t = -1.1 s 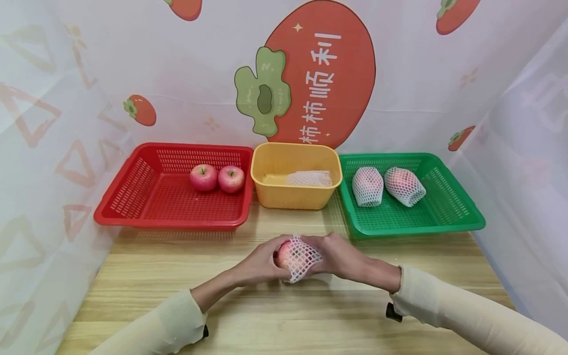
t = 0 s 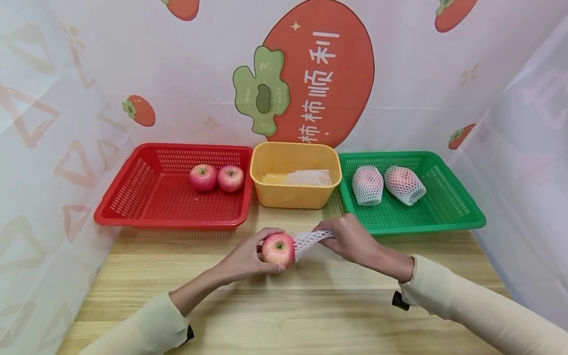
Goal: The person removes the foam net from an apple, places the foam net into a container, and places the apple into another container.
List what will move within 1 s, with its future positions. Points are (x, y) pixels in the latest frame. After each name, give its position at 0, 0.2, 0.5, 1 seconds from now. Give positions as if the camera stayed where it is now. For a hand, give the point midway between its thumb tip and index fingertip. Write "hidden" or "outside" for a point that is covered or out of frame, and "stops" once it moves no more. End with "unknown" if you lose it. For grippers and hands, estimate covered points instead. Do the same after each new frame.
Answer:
red apple: (278, 250) (274, 247) (266, 244) (234, 210)
white foam net: (310, 242) (313, 231) (320, 218) (317, 175)
left hand: (281, 250) (274, 248) (267, 245) (233, 207)
right hand: (311, 239) (313, 230) (317, 214) (318, 171)

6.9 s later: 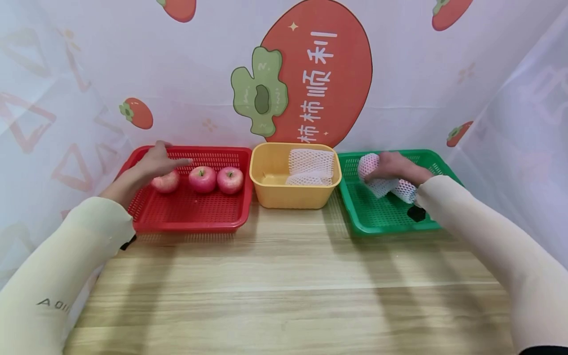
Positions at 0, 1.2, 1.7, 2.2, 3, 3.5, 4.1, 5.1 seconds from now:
red apple: (371, 168) (365, 179) (350, 193) (338, 212) (323, 237) (318, 246) (310, 254) (306, 259)
white foam net: (375, 176) (367, 182) (351, 195) (338, 214) (322, 238) (317, 247) (309, 255) (305, 260)
left hand: (172, 154) (215, 174) (230, 187) (246, 204) (269, 234) (279, 239) (288, 249) (295, 257)
right hand: (369, 174) (361, 182) (346, 197) (333, 215) (318, 240) (313, 248) (307, 257) (304, 262)

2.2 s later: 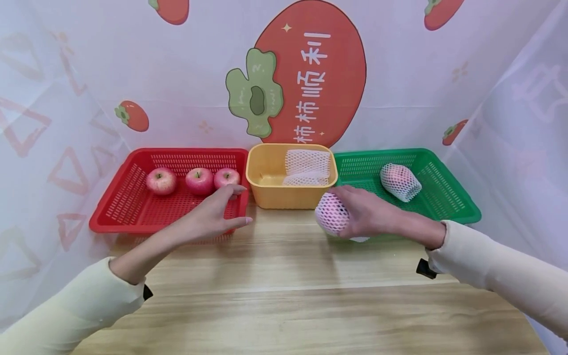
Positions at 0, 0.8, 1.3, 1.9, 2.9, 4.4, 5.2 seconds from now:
red apple: (334, 212) (319, 237) (314, 246) (307, 254) (303, 259) (282, 254) (269, 249)
white foam net: (334, 214) (318, 238) (313, 247) (306, 255) (302, 260) (300, 254) (313, 241)
left hand: (242, 205) (265, 235) (275, 239) (284, 249) (291, 257) (289, 256) (271, 248)
right hand: (329, 214) (314, 240) (310, 248) (304, 257) (301, 262) (307, 254) (321, 241)

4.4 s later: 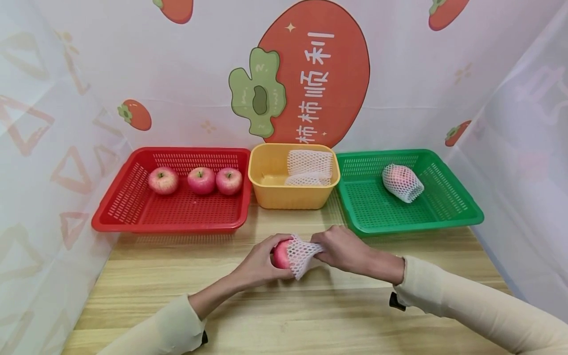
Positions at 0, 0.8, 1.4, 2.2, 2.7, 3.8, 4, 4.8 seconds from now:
red apple: (284, 254) (272, 248) (248, 223) (204, 192) (183, 184) (162, 195) (161, 196) (159, 202)
white foam net: (303, 254) (315, 241) (311, 212) (302, 162) (293, 148) (275, 161) (271, 174) (271, 174)
left hand: (291, 256) (273, 248) (246, 223) (201, 187) (177, 177) (152, 187) (151, 189) (150, 197)
right hand: (309, 255) (323, 242) (313, 214) (303, 166) (291, 149) (275, 164) (274, 162) (316, 139)

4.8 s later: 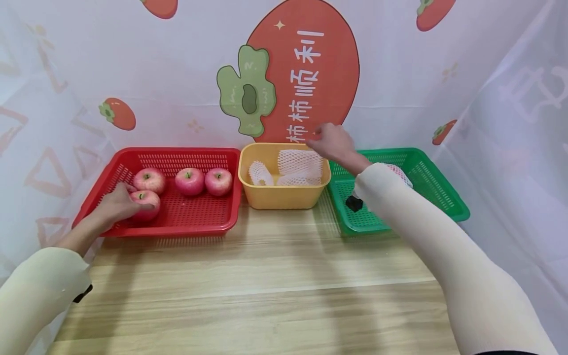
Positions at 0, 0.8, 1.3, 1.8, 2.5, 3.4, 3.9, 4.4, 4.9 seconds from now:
red apple: (399, 174) (399, 174) (390, 179) (388, 178) (387, 176) (383, 166) (369, 164) (354, 180) (335, 204)
white foam net: (401, 176) (401, 176) (391, 183) (391, 182) (391, 183) (387, 173) (371, 167) (354, 182) (334, 205)
left hand: (136, 199) (134, 205) (133, 204) (133, 199) (147, 186) (174, 187) (197, 189) (217, 199) (233, 214)
right hand: (307, 139) (374, 146) (388, 168) (388, 178) (386, 180) (383, 166) (367, 164) (351, 180) (330, 205)

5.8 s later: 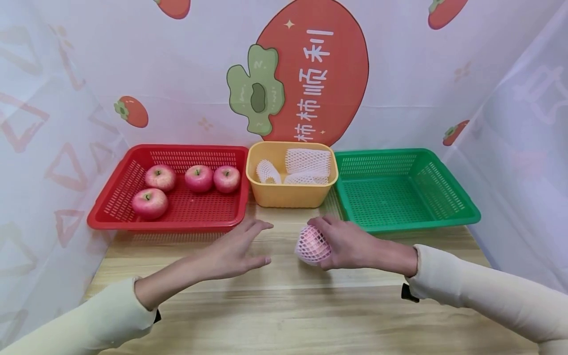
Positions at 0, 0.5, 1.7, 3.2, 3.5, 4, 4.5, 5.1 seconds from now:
red apple: (313, 245) (308, 254) (293, 262) (275, 256) (272, 253) (259, 241) (235, 209) (207, 184)
white foam net: (312, 246) (307, 255) (299, 264) (304, 249) (307, 230) (302, 190) (293, 158) (288, 144)
left hand: (266, 244) (275, 253) (292, 264) (280, 255) (273, 253) (259, 240) (233, 206) (206, 179)
right hand: (310, 246) (304, 256) (289, 264) (311, 239) (315, 226) (311, 188) (303, 154) (292, 145)

